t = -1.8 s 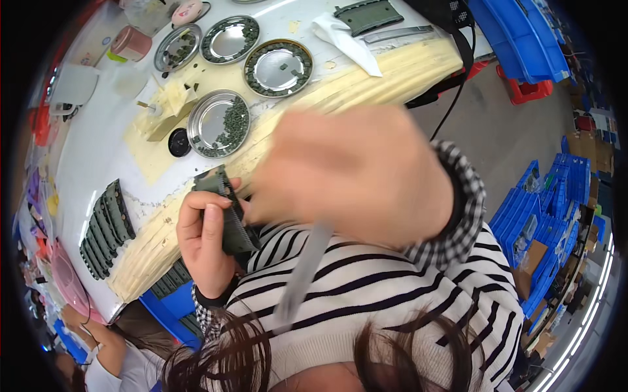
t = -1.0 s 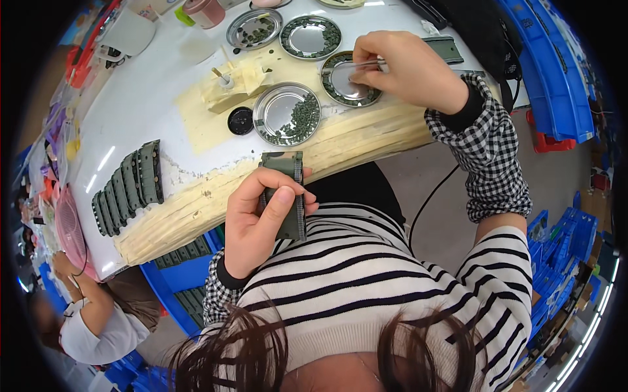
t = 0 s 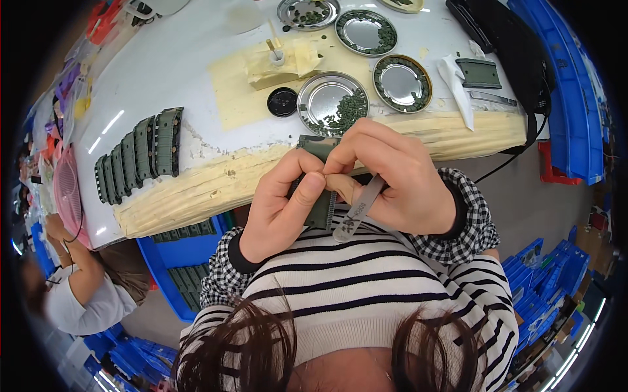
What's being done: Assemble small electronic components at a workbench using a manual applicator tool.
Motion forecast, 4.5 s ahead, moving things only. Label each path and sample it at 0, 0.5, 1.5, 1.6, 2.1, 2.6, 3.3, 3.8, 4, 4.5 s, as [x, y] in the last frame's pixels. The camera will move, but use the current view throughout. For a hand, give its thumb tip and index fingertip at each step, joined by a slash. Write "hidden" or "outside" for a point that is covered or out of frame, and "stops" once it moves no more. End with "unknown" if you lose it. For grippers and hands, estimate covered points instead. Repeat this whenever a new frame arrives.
metal tweezers: [359, 208] [338, 243] [339, 221] [346, 219] [351, 219] [353, 219] [396, 148] [293, 43] [411, 67] [365, 88]
green toy tank hull: [319, 181] [316, 182] [311, 173] [312, 174] [310, 169] [305, 169] [281, 155] [255, 171] [262, 181] [268, 185]
thin glue applicator stick: [272, 47] [272, 47] [272, 47] [272, 47] [272, 47] [272, 47] [272, 47] [268, 34] [269, 30] [254, 108]
left hand: [314, 174]/[326, 182] [306, 157]/[319, 179] [313, 182]/[301, 116] [313, 179]/[304, 116] [314, 180]/[301, 116] [305, 181]/[290, 113] [289, 160]/[268, 109] [227, 143]/[254, 111] [228, 146]/[268, 112] [235, 149]/[279, 117]
right hand: [336, 182]/[341, 168] [346, 185]/[323, 169] [329, 157]/[321, 139] [330, 157]/[320, 139] [323, 164]/[313, 143] [310, 158]/[302, 144] [324, 106]/[314, 79] [301, 40]/[280, 31] [298, 42]/[292, 34] [276, 83]/[269, 80]

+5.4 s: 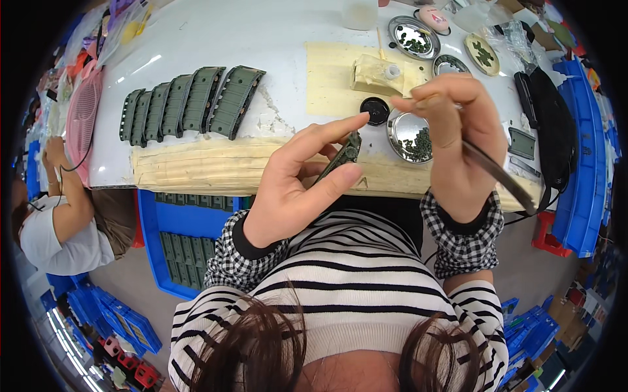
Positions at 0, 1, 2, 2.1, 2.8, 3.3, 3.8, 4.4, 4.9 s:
metal tweezers: [491, 169] [453, 100] [418, 219] [412, 222] [415, 220] [409, 235] [402, 251] [451, 217] [452, 213]
green toy tank hull: [341, 161] [337, 162] [347, 155] [347, 157] [351, 172] [355, 175] [362, 172] [321, 151] [286, 102]
thin glue applicator stick: [404, 99] [410, 61] [402, 64] stops
left hand: [351, 170]/[355, 119] [350, 171]/[360, 125] [329, 156]/[355, 115] [326, 155]/[355, 115] [308, 137]/[374, 137] [320, 149]/[374, 146] [344, 164]/[383, 145] [332, 149]/[334, 114] [302, 113]/[271, 73]
right hand: [421, 100]/[416, 88] [425, 61]/[424, 50] [382, 160]/[388, 121] [381, 158]/[385, 125] [370, 184]/[385, 129] unknown

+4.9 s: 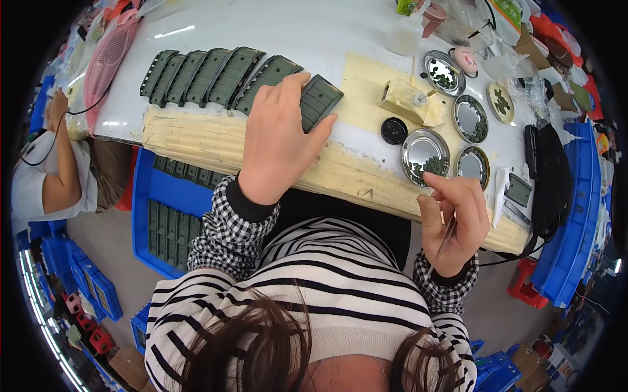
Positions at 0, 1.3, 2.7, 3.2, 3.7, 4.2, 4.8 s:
metal tweezers: [446, 237] [369, 213] [268, 167] [288, 171] [423, 199] hidden hidden
green toy tank hull: [316, 102] [297, 114] [263, 138] [277, 144] [399, 130] [586, 274] [566, 271]
green toy tank hull: [267, 78] [273, 88] [283, 109] [268, 110] [420, 71] [587, 267] [563, 266]
green toy tank hull: [234, 76] [258, 66] [270, 75] stops
left hand: [328, 116]/[310, 71] [292, 130]/[284, 90] [231, 152]/[215, 94] [228, 146]/[212, 107] [208, 131]/[204, 108] [239, 82]/[248, 62] [302, 91]/[301, 66]
right hand: [414, 196]/[429, 175] [348, 175]/[362, 159] [289, 136]/[299, 128] [306, 166]/[302, 126] [421, 158]/[442, 101] [582, 270]/[584, 282] [564, 268]/[568, 278]

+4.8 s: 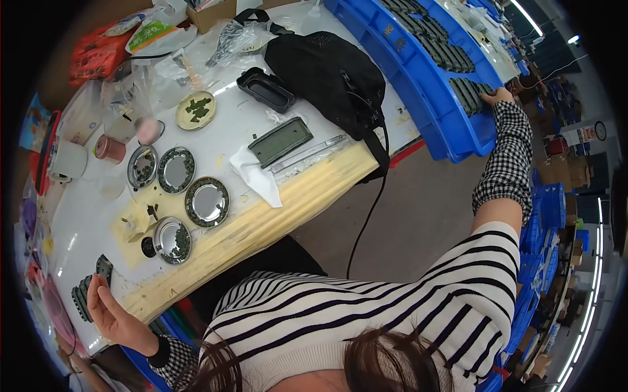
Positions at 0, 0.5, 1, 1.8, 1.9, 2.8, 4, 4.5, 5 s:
metal tweezers: hidden hidden hidden [217, 210] [183, 236] [150, 311] [132, 306] hidden hidden
green toy tank hull: [104, 269] [104, 269] [104, 269] [107, 272] [105, 279] [107, 290] [127, 306] [506, 48] [491, 99]
pair of green toy tank hulls: [86, 291] [86, 291] [86, 291] [86, 291] [86, 291] [91, 287] [99, 291] [482, 28] [478, 89]
left hand: [100, 291]/[94, 277] [99, 282]/[96, 269] [99, 293]/[95, 281] [117, 282]/[99, 270] [114, 281]/[98, 275] [116, 294]/[97, 287] [89, 295]/[82, 294] [88, 298]/[82, 299] [87, 300]/[81, 299]
right hand: [479, 94]/[494, 95] [473, 100]/[491, 107] [455, 93]/[464, 80] [191, 186]/[163, 171] [165, 213]/[136, 197] [143, 298]/[119, 287] [143, 288]/[112, 288] [482, 56]/[503, 35] [481, 111]/[495, 94]

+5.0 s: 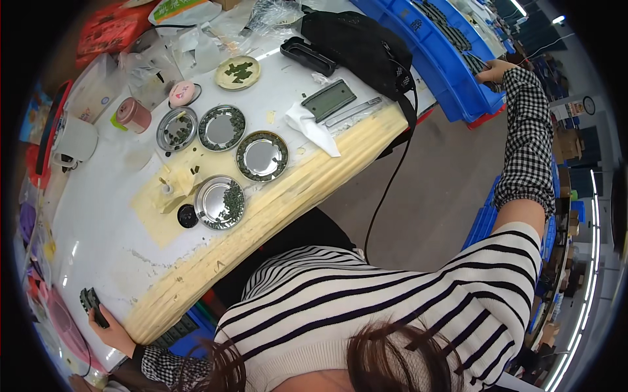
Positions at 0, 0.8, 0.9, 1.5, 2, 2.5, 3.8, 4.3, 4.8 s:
metal tweezers: hidden hidden hidden hidden hidden hidden [339, 146] [488, 72] [487, 75]
pair of green toy tank hulls: [92, 305] [91, 310] [91, 307] [92, 309] [107, 317] [87, 277] [307, 96] [483, 79] [481, 83]
left hand: [98, 308]/[91, 308] [98, 311]/[90, 311] [98, 309]/[90, 309] [97, 310]/[90, 310] [112, 317]/[104, 321] [105, 284]/[57, 276] [275, 245]/[141, 130] [89, 295]/[47, 295] [93, 297]/[60, 295]
right hand: [478, 81]/[487, 68] [476, 72]/[480, 74] [487, 73]/[494, 76] [479, 72]/[487, 67] [478, 48]/[477, 44] [429, 52]/outside [345, 134]/[322, 35] [489, 92]/[500, 76] [489, 89]/[491, 76]

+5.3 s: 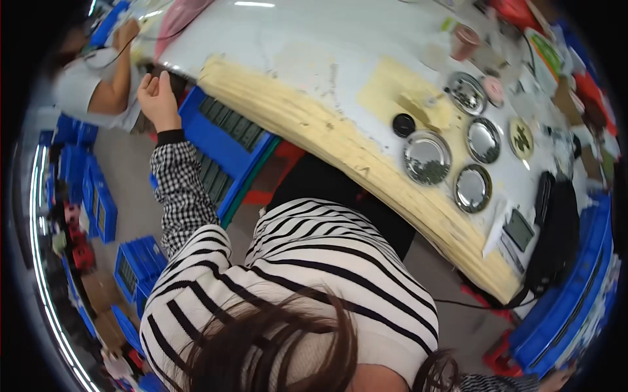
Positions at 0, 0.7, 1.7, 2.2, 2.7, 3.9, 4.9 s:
metal tweezers: hidden hidden [562, 358] [540, 380] [571, 330] [529, 375] [553, 283]
batch of green plastic hull plates: hidden [228, 179] [259, 33] [384, 15] [364, 12] stops
batch of green plastic hull plates: hidden [201, 163] hidden hidden [207, 155] outside [343, 6]
left hand: [165, 71]/[150, 75] [243, 195]/[231, 171] [265, 44]/[245, 20] [389, 23]/outside [224, 174]/[205, 151] [325, 5]/outside [206, 151]/[194, 141]

